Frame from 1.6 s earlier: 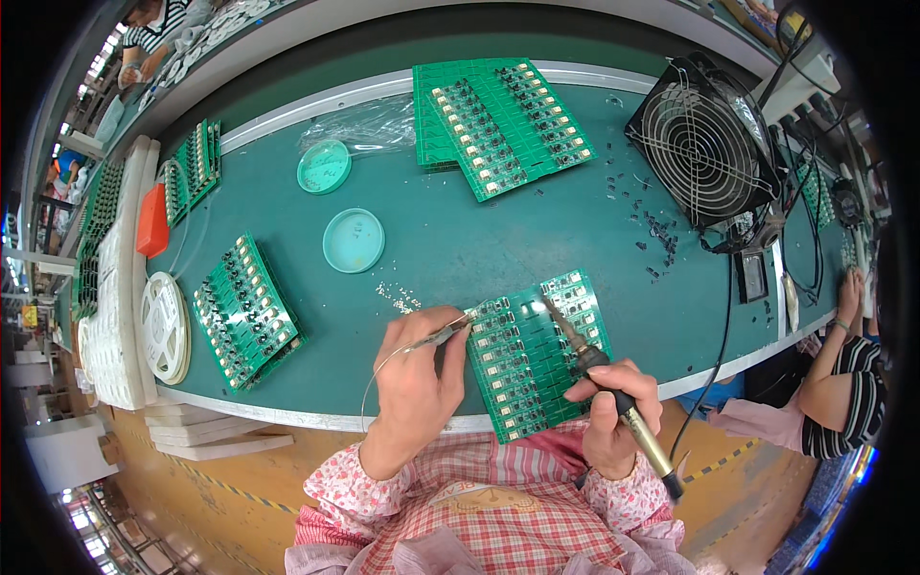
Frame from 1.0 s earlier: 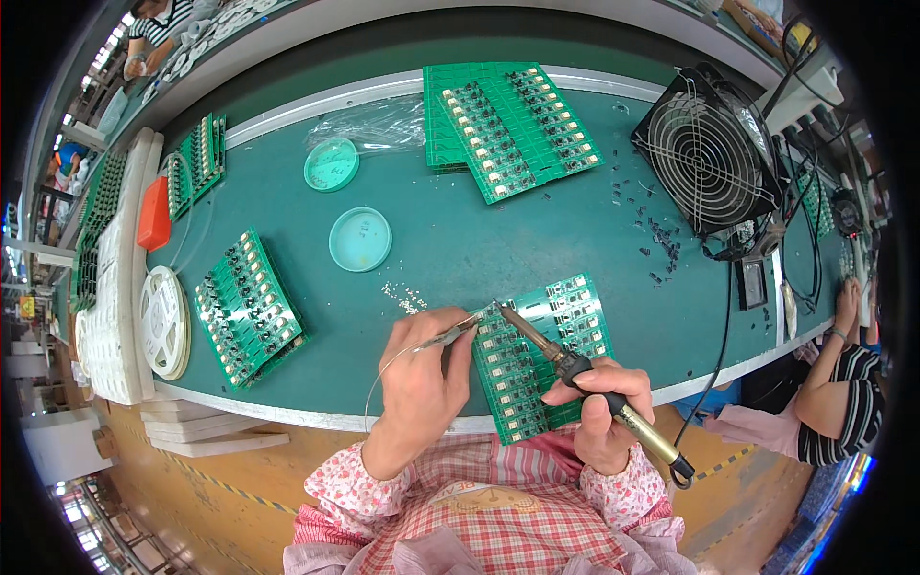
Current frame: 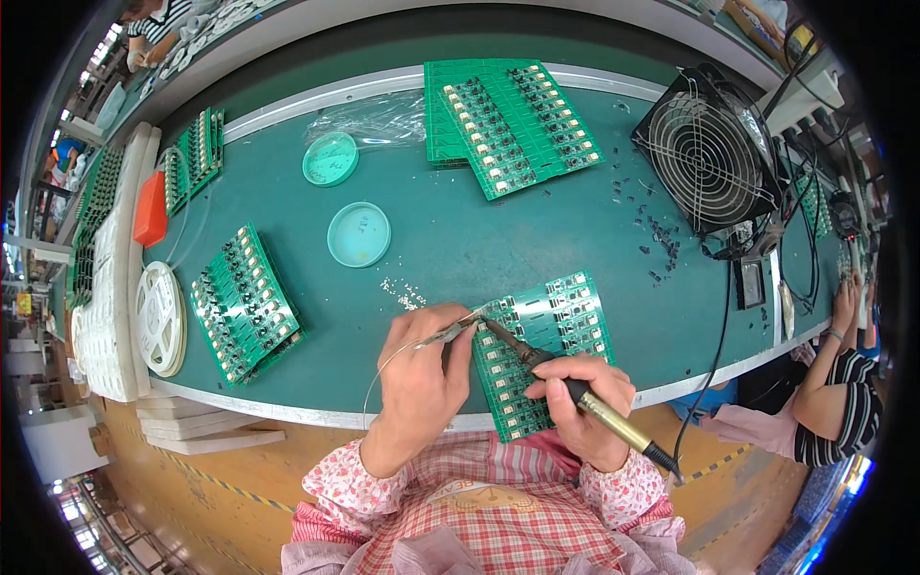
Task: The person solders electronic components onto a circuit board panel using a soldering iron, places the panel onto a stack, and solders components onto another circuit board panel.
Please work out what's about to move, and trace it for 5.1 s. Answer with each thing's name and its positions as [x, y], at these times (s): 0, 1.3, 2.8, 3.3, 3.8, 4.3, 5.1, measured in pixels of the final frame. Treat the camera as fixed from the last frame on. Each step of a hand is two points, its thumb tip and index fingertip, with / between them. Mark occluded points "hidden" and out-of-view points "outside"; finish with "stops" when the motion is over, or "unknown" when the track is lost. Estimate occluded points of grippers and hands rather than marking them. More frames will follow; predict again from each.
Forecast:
soldering iron: [563, 378] [596, 383] [596, 384] [594, 383] [594, 385] [590, 402] [579, 394]
metal tweezers: [446, 332] [376, 338] [403, 338] [438, 345] [440, 349] stops
thin solder wire: [384, 365] [339, 364] [354, 361] [378, 373] stops
left hand: [462, 332]/[462, 320] [408, 333]/[404, 323] [429, 337]/[431, 325] [461, 344]/[464, 329] stops
right hand: [541, 378]/[543, 366] [584, 391]/[587, 379] [584, 391]/[588, 380] [581, 393]/[585, 382] [581, 396]/[586, 383] [580, 419]/[583, 402] [567, 410]/[570, 398]

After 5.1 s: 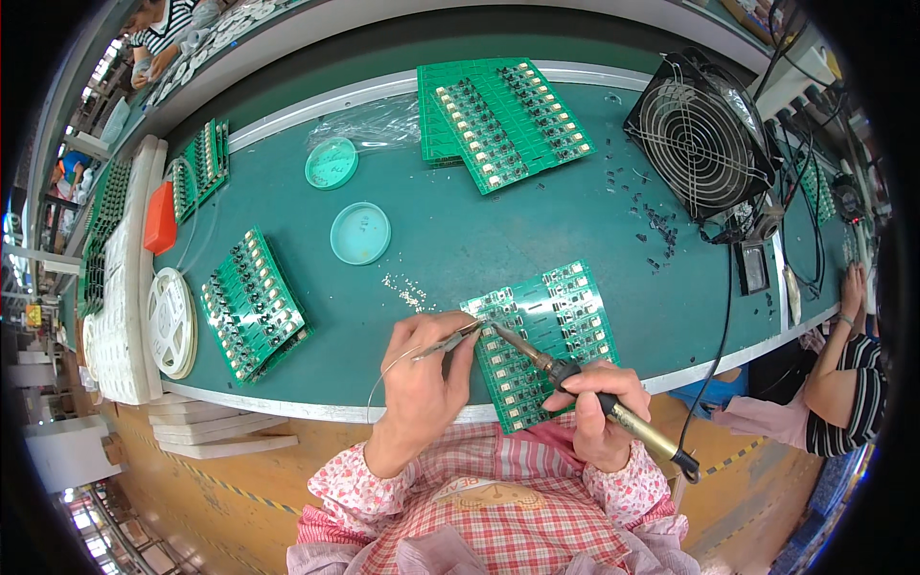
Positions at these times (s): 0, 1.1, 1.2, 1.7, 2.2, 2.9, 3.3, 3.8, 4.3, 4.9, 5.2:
soldering iron: [578, 381] [574, 368] [582, 366] [560, 345] [575, 337] [576, 338] [577, 339] [580, 342] stops
metal tweezers: [447, 341] [453, 339] [453, 338] [433, 340] [394, 324] [400, 325] [398, 329] [437, 341] stops
thin solder wire: [387, 371] [391, 369] [390, 367] [379, 363] [349, 353] [351, 352] [350, 357] [376, 368] stops
left hand: [466, 337]/[467, 324] [469, 337]/[470, 324] [469, 337]/[470, 323] [454, 338]/[453, 325] [421, 325]/[421, 312] [425, 325]/[425, 314] [423, 326]/[422, 319] [458, 342]/[459, 329] stops
right hand: [567, 398]/[569, 385] [558, 378]/[557, 367] [570, 379]/[569, 367] [524, 388]/[541, 339] [535, 372]/[557, 330] [540, 373]/[559, 333] [540, 375]/[561, 337] [544, 374]/[564, 337] stops

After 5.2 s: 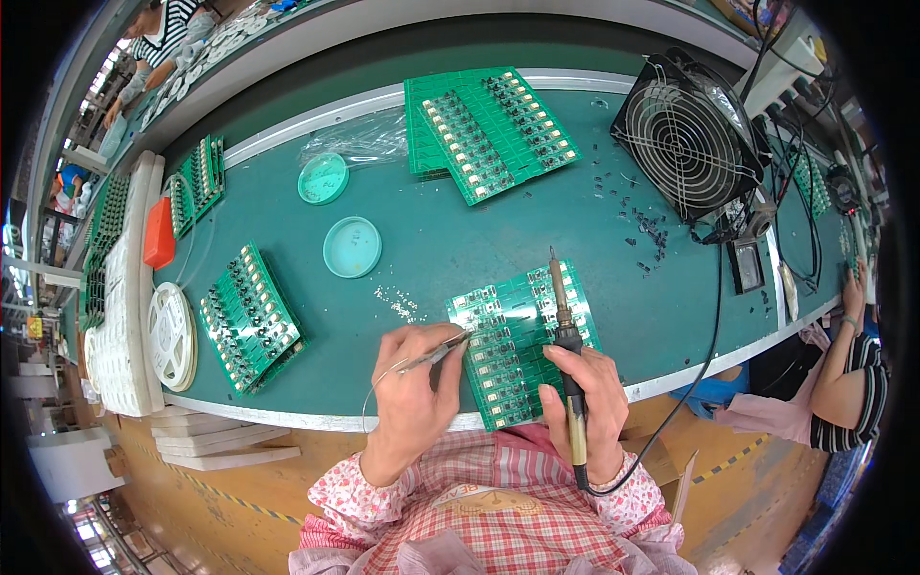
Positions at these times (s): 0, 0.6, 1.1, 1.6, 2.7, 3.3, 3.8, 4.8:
soldering iron: [569, 355] [570, 358] [569, 357] [568, 356] [570, 356] [569, 356] [568, 355] [558, 402]
metal tweezers: [436, 352] [432, 349] [436, 349] [441, 346] [391, 349] [426, 351] [431, 349] hidden
thin solder wire: [377, 379] [372, 375] [375, 377] [378, 373] [348, 372] [371, 380] [375, 378] hidden
left hand: [453, 349]/[456, 336] [450, 348]/[453, 335] [451, 348]/[456, 336] [455, 347]/[458, 337] [417, 349]/[418, 337] [447, 350]/[451, 337] [452, 348]/[453, 333] unknown
right hand: [539, 387]/[554, 350] [539, 389]/[553, 354] [539, 388]/[553, 354] [538, 388]/[553, 354] [543, 385]/[555, 352] [541, 384]/[554, 353] [541, 386]/[553, 353] [543, 419]/[549, 400]

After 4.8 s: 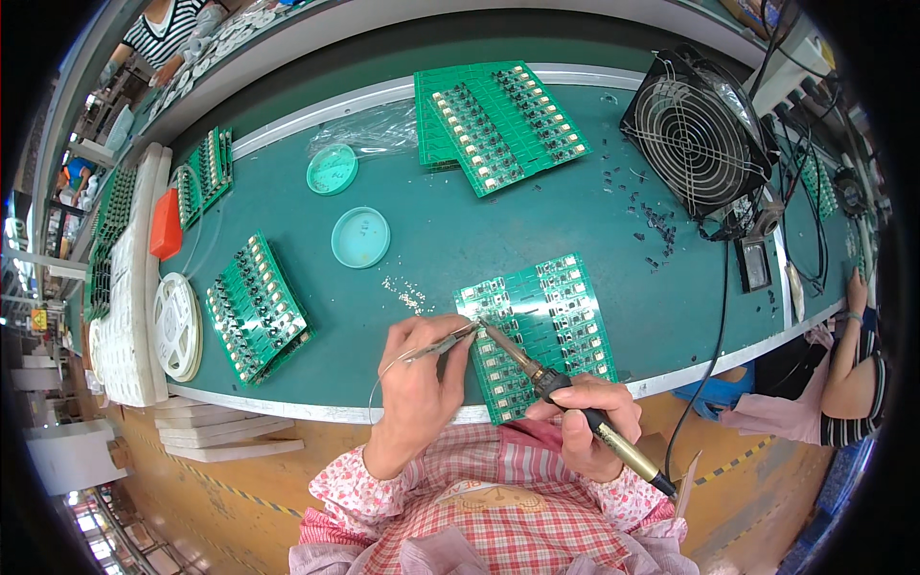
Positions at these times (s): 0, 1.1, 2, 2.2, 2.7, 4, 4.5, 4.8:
soldering iron: [565, 395] [560, 375] [567, 354] [562, 339] [522, 368] [600, 341] stops
metal tweezers: hidden [441, 344] [434, 338] [424, 343] [486, 433] [386, 319] [398, 324] [427, 330]
thin solder wire: hidden [384, 371] [378, 367] [372, 368] [396, 418] [348, 351] [353, 352] [372, 360]
green circuit board panel: [535, 339] [535, 339] [530, 338] [527, 327] [522, 317] stops
right hand: [549, 413]/[556, 393] [546, 385]/[546, 371] [528, 392]/[543, 345] [524, 380]/[540, 331] [512, 411]/[503, 399] [562, 373]/[566, 359] stops

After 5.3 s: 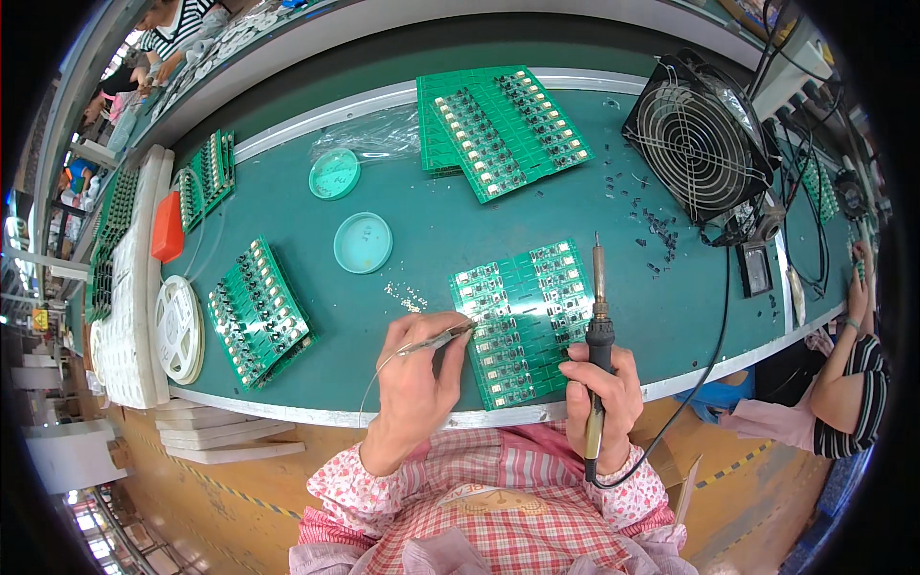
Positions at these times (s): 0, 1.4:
soldering iron: [599, 346] [574, 374]

